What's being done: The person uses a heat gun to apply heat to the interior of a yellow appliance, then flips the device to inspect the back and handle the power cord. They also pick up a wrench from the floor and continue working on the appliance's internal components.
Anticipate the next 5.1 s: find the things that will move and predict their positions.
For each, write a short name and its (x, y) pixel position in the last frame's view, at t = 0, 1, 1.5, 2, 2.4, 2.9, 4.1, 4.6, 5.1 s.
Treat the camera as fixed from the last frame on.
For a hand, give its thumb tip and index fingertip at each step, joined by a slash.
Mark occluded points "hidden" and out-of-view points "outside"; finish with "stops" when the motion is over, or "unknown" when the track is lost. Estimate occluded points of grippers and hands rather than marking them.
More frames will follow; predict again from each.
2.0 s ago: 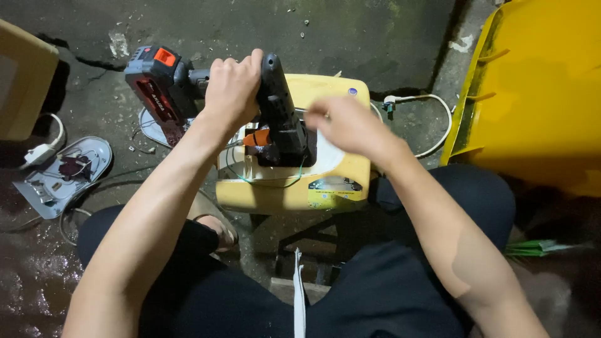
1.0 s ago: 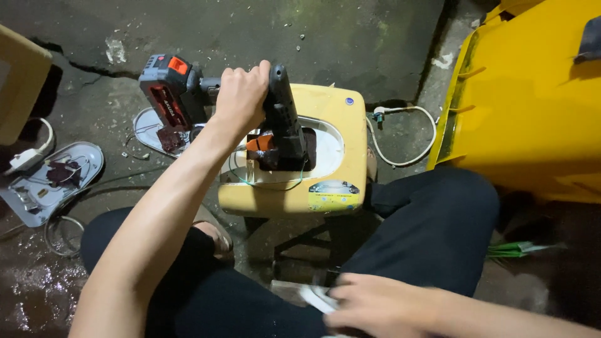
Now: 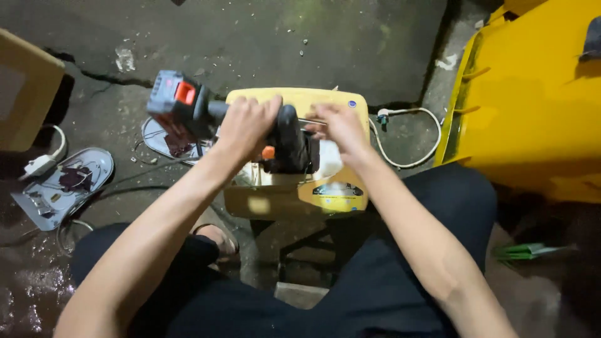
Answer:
dark grey cordless spray gun with battery and hose: (280, 130) (293, 193) (294, 193) (294, 190) stops
left hand: (257, 116)/(269, 99) (274, 202)/(290, 172) stops
right hand: (317, 104)/(313, 104) (340, 71)/(331, 74) (341, 74)/(333, 75) stops

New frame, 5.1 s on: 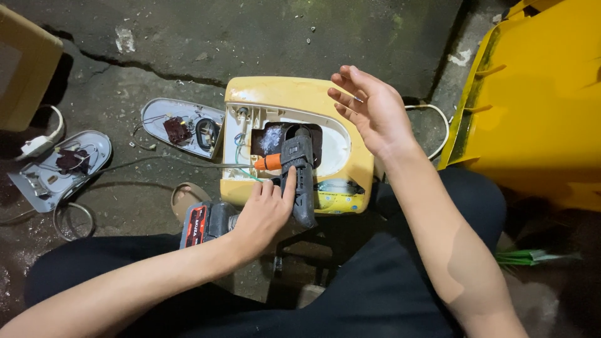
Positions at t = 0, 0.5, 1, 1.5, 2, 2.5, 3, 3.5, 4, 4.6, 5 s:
dark grey cordless spray gun with battery and hose: (300, 187) (300, 187) (300, 187) (304, 186) (321, 183) (298, 187) (255, 175) (258, 175) (254, 174) stops
left hand: (274, 198)/(295, 166) (273, 197)/(295, 165) (272, 196)/(295, 165) (282, 197)/(297, 165) (312, 209)/(312, 166) (272, 212)/(291, 164) (240, 199)/(254, 152) (239, 200)/(250, 151) (233, 199)/(248, 150) stops
right hand: (353, 70)/(343, 69) (353, 71)/(343, 70) (352, 71)/(343, 71) (355, 68)/(345, 68) (354, 69)/(344, 70) (369, 69)/(359, 70) (362, 69)/(352, 71) (359, 70)/(349, 72) (362, 72)/(352, 74) (357, 72)/(347, 74) (356, 73)/(347, 75)

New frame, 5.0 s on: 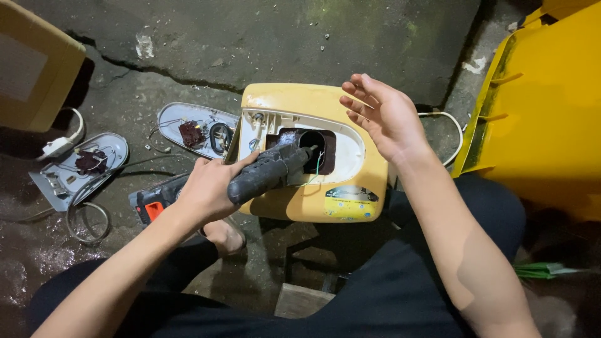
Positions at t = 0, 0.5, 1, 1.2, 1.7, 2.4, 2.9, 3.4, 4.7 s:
dark grey cordless spray gun with battery and hose: (258, 174) (258, 174) (257, 174) (258, 174) (257, 173) (256, 173) (265, 179) (270, 183) (254, 175)
left hand: (236, 200)/(255, 152) (235, 200)/(254, 151) (235, 200)/(254, 151) (235, 201)/(254, 151) (235, 200)/(254, 151) (235, 202)/(253, 152) (249, 204)/(258, 155) (252, 207)/(259, 158) (231, 189)/(256, 156)
right hand: (365, 76)/(355, 78) (365, 76)/(355, 78) (363, 76)/(352, 78) (362, 76)/(352, 78) (362, 78)/(352, 79) (363, 78)/(354, 79) (360, 78)/(351, 80) (364, 76)/(354, 78) (380, 73)/(365, 74)

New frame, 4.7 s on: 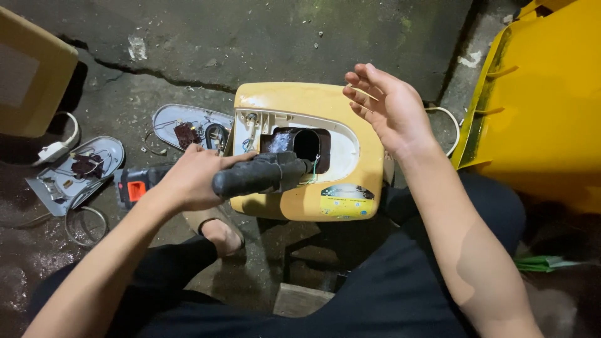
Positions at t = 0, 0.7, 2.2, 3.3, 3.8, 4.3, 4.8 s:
dark grey cordless spray gun with battery and hose: (249, 176) (249, 177) (282, 201) (286, 201) (299, 203) (296, 197) (296, 199)
left hand: (226, 190)/(251, 156) (218, 199)/(252, 155) (255, 217)/(270, 170) (261, 219)/(274, 170) (270, 214)/(284, 178) (273, 203)/(279, 172) (274, 229)/(278, 169)
right hand: (372, 69)/(358, 70) (367, 68)/(357, 70) (368, 71)/(356, 73) (363, 72)/(352, 74) (362, 73)/(352, 75) (374, 84)/(361, 84) (330, 168)/(318, 172)

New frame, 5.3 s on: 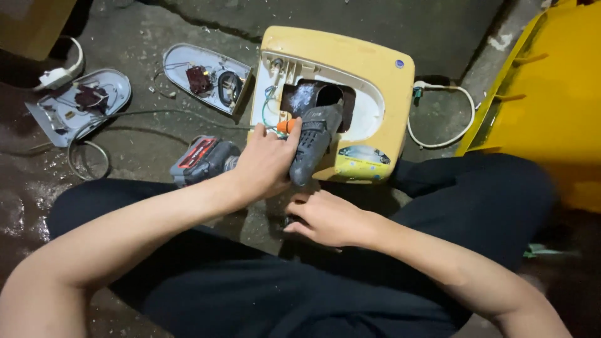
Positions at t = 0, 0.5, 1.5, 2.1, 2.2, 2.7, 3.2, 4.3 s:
dark grey cordless spray gun with battery and hose: (308, 148) (305, 145) (309, 151) (244, 128) (227, 129) (221, 148) (173, 138) (168, 141)
left hand: (294, 174)/(295, 119) (280, 172)/(290, 114) (280, 155)/(292, 120) (227, 168)/(238, 109) (216, 169)/(227, 112) (237, 183)/(228, 137) (171, 178)/(173, 164) (147, 178)/(167, 131)
right hand: (285, 228)/(294, 216) (274, 270)/(277, 262) (444, 16)/(429, 21) (442, 15)/(433, 23) (444, 17)/(433, 24) (443, 13)/(429, 18) (435, 18)/(421, 23) (426, 17)/(412, 19)

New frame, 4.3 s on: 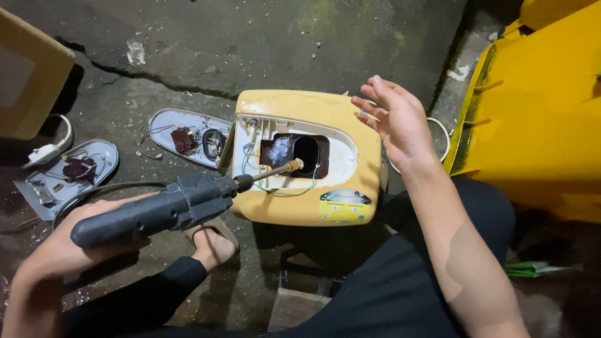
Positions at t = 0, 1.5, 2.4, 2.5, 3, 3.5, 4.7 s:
dark grey cordless spray gun with battery and hose: (156, 210) (157, 206) (4, 204) (9, 225) (70, 232) (44, 200) (74, 181)
left hand: (136, 251)/(155, 200) (147, 244)/(157, 204) (8, 249)/(27, 266) (29, 249)/(50, 268) (78, 252)/(71, 254) (69, 207)/(71, 208) (128, 185)/(123, 196)
right hand: (378, 83)/(368, 82) (377, 81)/(366, 81) (399, 84)/(386, 87) (399, 87)/(385, 89) (375, 85)/(365, 91) (366, 87)/(360, 92) (351, 83)/(345, 91)

